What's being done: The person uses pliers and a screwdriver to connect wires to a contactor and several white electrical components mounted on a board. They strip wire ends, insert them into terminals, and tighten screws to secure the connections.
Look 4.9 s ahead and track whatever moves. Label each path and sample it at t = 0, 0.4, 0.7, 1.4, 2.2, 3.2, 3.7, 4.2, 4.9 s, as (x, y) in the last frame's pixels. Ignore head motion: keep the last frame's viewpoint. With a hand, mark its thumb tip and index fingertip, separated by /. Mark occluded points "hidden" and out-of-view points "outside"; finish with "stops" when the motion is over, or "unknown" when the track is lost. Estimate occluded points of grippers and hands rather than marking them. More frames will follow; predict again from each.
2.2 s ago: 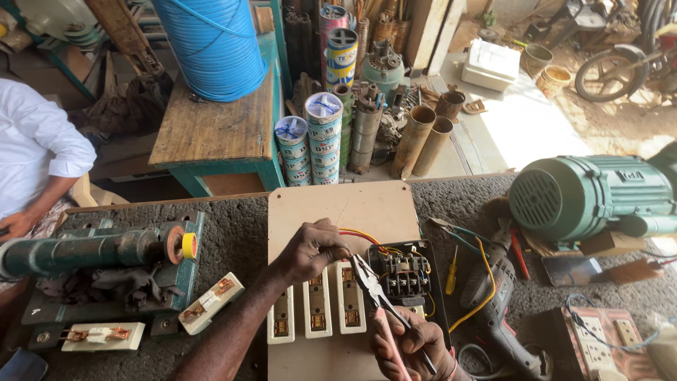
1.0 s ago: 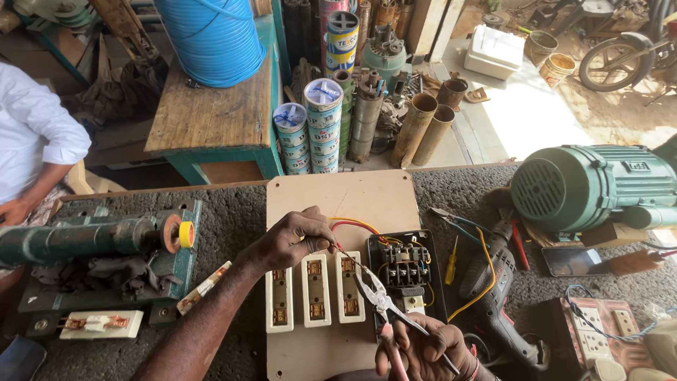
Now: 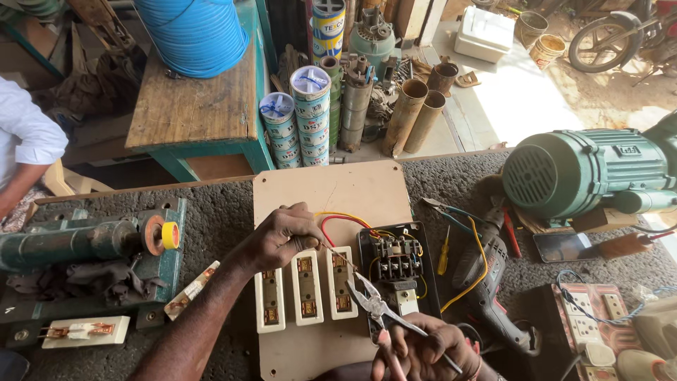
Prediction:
combination pliers with one pink handle: (382, 316) (379, 309) (437, 242) (440, 238) (438, 228) (432, 236) (433, 237) (434, 234) (446, 228)
long yellow wire with stripped end: (305, 231) (298, 236) (277, 222) (315, 199) (315, 199) (315, 199) (315, 199) (315, 199) (321, 204)
left hand: (320, 244)/(320, 244) (317, 254)/(317, 252) (310, 208)/(314, 212) (331, 290)/(345, 286) (327, 302)/(322, 288) (336, 289)/(322, 287) (325, 304)/(322, 293) (304, 270)/(295, 266) (372, 206)/(380, 180)
right hand: (440, 354)/(411, 343) (422, 360)/(399, 348) (479, 287)/(450, 255) (440, 265)/(446, 237) (440, 261)/(442, 237) (443, 262)/(437, 240) (435, 266)/(437, 241) (441, 259)/(438, 237) (455, 247)/(452, 254)

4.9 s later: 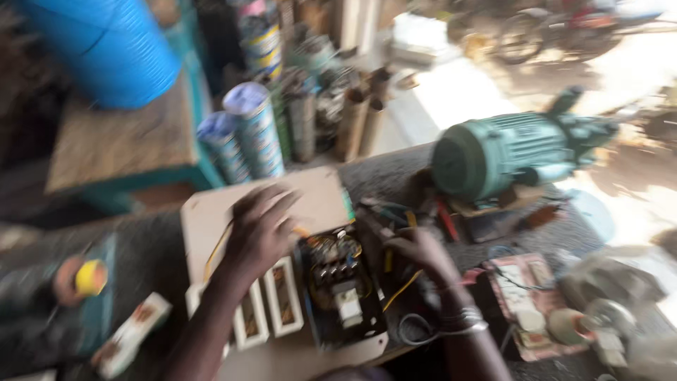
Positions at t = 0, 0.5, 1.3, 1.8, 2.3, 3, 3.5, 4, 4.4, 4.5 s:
combination pliers with one pink handle: (381, 231) (353, 304) (344, 314) (347, 295) (341, 309) (344, 315) (346, 298) (387, 212) stops
long yellow wire with stripped end: (231, 228) (219, 244) (208, 265) (223, 277) (206, 268) (215, 269) (230, 259) (248, 224) (253, 224) (255, 225)
left hand: (294, 220)/(296, 194) (290, 257)/(290, 254) (280, 284)/(282, 280) (271, 279)/(267, 279) (281, 281)/(281, 277) (288, 288)/(288, 288) (263, 254)/(267, 253) (277, 221)/(279, 216) (278, 228)/(280, 226) (279, 229)/(281, 228)
right hand: (390, 248)/(390, 255) (393, 350)/(358, 342) (398, 334)/(358, 344) (388, 336)/(374, 323) (396, 335)/(353, 336) (399, 339)/(374, 339) (386, 320)/(363, 300) (385, 233)/(391, 205) (324, 214)/(318, 208) (318, 212)/(312, 206)

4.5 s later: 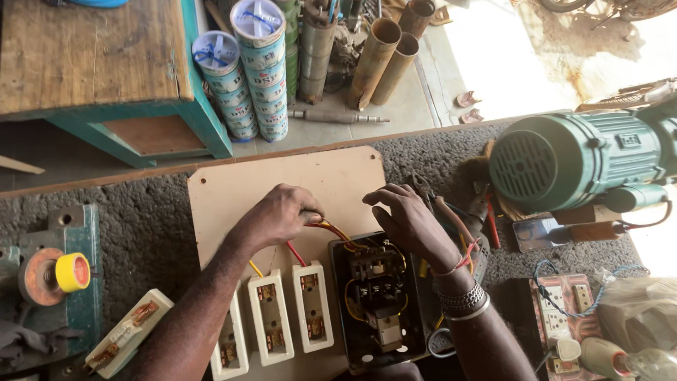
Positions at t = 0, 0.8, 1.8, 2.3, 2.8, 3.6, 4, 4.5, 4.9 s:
long yellow wire with stripped end: (296, 214) (262, 225) (254, 225) (252, 226) (258, 225) (240, 240) (257, 220) (255, 225) (260, 229)
left hand: (319, 216)/(321, 214) (328, 218)/(325, 222) (322, 215)/(316, 221) (322, 215)/(316, 221) (319, 216)/(317, 223) (323, 217)/(321, 223) (313, 232)/(312, 232) (306, 243)/(308, 243) (321, 241)/(322, 241)
right hand: (375, 209)/(367, 198) (380, 248)/(372, 236) (378, 250)/(363, 236) (377, 250)/(364, 237) (376, 251)/(363, 239) (376, 253)/(362, 240) stops

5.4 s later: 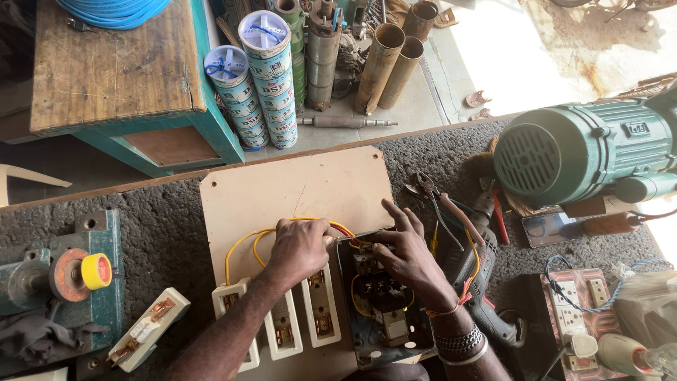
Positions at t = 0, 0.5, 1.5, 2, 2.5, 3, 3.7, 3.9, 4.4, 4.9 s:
long yellow wire with stripped end: (268, 230) (269, 225) (272, 227) (259, 237) (272, 227) (274, 248) (293, 236) (294, 232) (292, 226) (282, 229)
left hand: (328, 239)/(328, 238) (329, 238)/(325, 237) (328, 231)/(331, 227) (319, 225)/(319, 227) (330, 227)/(334, 229) (348, 233)/(359, 228) (375, 240)/(375, 231) (374, 245)/(373, 234) (365, 250)/(371, 243) (361, 243)/(370, 226)
right hand: (377, 249)/(368, 240) (375, 248)/(369, 238) (374, 248)/(372, 237) (376, 240)/(379, 239) (390, 230)/(393, 229) (386, 232)/(390, 229) (404, 244)/(393, 228) (406, 243)/(393, 229) (439, 223)/(438, 211) (403, 203)/(394, 163)

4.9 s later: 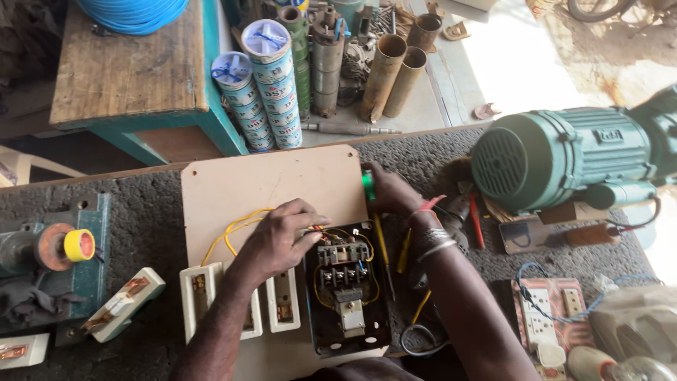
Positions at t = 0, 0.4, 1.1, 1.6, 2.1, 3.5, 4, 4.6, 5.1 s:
green-handled screwdriver with yellow shaft: (374, 212) (462, 238) (409, 250) (409, 264) (375, 249) (397, 239) (332, 229) (333, 223) (355, 259)
left hand: (317, 238)/(326, 223) (365, 236)/(386, 211) (360, 249)/(384, 240) (359, 249)/(380, 243) (366, 258)/(388, 247) (365, 247)/(373, 238) (365, 257)/(378, 245) (368, 254)/(385, 241) (362, 265)/(375, 257)
right hand: (373, 206)/(367, 168) (465, 240)/(481, 233) (423, 272)/(426, 243) (419, 278)/(427, 249) (390, 264)/(421, 250) (416, 245)/(405, 257) (460, 250)/(410, 269) (448, 244)/(414, 264) (415, 307)/(424, 308)

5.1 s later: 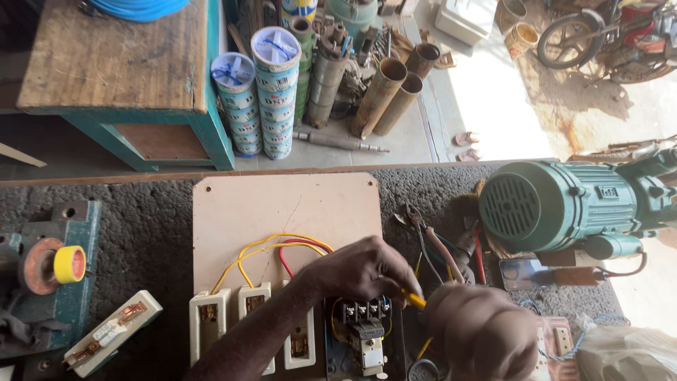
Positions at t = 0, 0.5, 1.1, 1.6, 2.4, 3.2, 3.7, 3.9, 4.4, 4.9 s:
green-handled screwdriver with yellow shaft: (421, 303) (442, 300) (435, 256) hidden hidden hidden hidden hidden hidden hidden
left hand: (403, 298)/(419, 292) (401, 289)/(408, 282) (367, 271)/(364, 265) (383, 300)/(364, 253) (385, 291)/(363, 256) (348, 262)/(355, 260) (358, 259)/(353, 263) (354, 264)/(355, 263) (359, 270)/(360, 262) (362, 270)/(361, 260)
right hand: (495, 361)/(491, 357) (461, 311)/(476, 287) (424, 202)/(437, 193) (393, 282)/(410, 238) (380, 279)/(394, 239) (388, 283)/(391, 248) (387, 286)/(390, 248) (384, 287)/(388, 249) (383, 273)/(374, 257) (379, 260)/(380, 254)

